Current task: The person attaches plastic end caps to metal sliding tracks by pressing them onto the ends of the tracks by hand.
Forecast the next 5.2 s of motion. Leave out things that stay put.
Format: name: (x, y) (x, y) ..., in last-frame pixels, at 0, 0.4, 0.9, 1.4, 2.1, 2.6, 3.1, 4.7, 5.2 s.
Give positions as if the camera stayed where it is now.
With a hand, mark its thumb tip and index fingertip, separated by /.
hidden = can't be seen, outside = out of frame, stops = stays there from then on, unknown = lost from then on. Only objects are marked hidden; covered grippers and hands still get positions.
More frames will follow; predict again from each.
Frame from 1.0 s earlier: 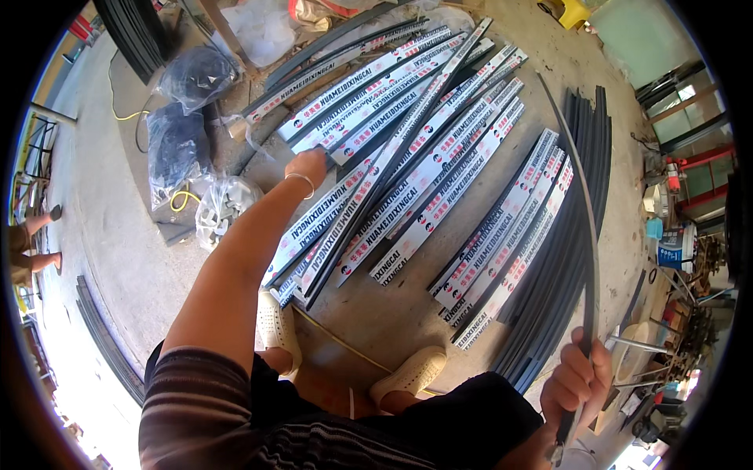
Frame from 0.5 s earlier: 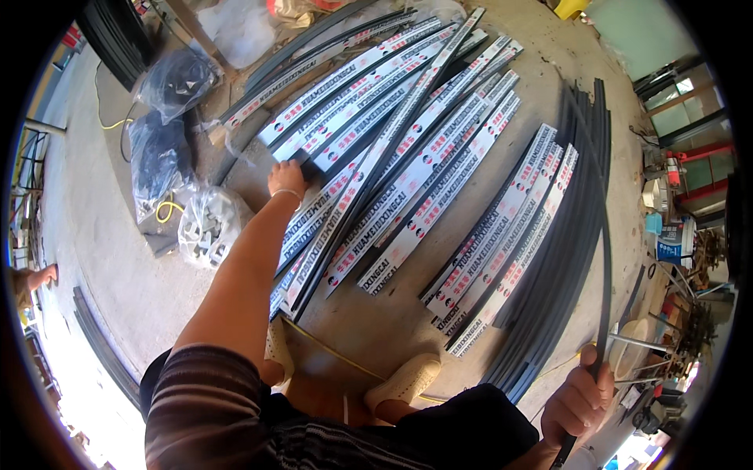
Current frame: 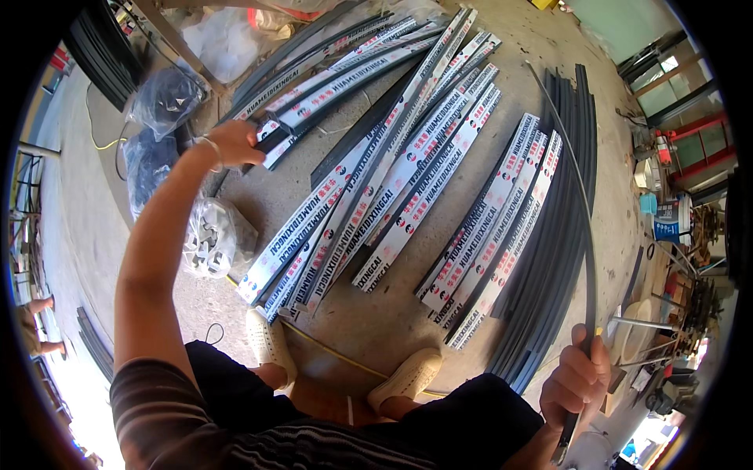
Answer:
long dark metal track with white printed film: (587, 217) (597, 239) (602, 282) (667, 304) (677, 312) (650, 302) (670, 306) (647, 311) (624, 331)
dark mitred metal track with white printed film: (335, 100) (333, 172) (346, 184) (372, 86) (343, 92) (333, 100) (347, 115) (389, 175) (389, 175)
small gray plastic end cap: hidden (546, 439) (508, 391) (429, 421) (437, 399) (432, 392) (436, 399) (539, 362) (558, 355)
left hand: (257, 162)/(246, 152) (272, 292)/(282, 286) (332, 304)/(367, 285) (385, 219)/(448, 257) (365, 212)/(437, 234) (370, 222)/(436, 246) (381, 215)/(435, 244) (464, 425)/(420, 354) (228, 260)/(207, 228)
right hand: (598, 334)/(580, 325) (588, 330)/(575, 327) (563, 321)/(553, 320) (570, 355)/(555, 341) (587, 339)/(574, 336) (570, 324)/(560, 321) (581, 334)/(578, 328) (620, 307)/(609, 313) unknown

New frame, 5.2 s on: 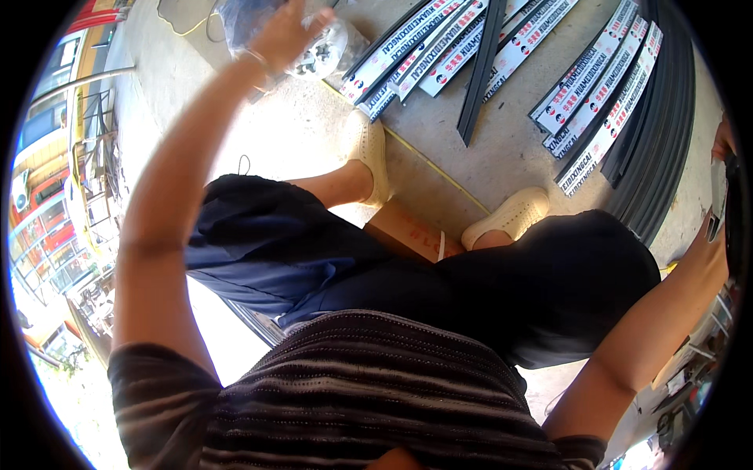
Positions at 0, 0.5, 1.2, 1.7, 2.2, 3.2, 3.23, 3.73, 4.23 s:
small gray plastic end cap: (684, 142) (696, 153) (631, 130) (611, 82) (620, 70) hidden hidden hidden hidden
left hand: (339, 23)/(317, 12) (276, 62)/(297, 69) (649, 118)/(609, 152) (643, 102)/(598, 138) (617, 41)/(585, 79) (584, 64)/(547, 108) (585, 67)/(548, 109) (592, 62)/(557, 114) (609, 104)/(568, 138)

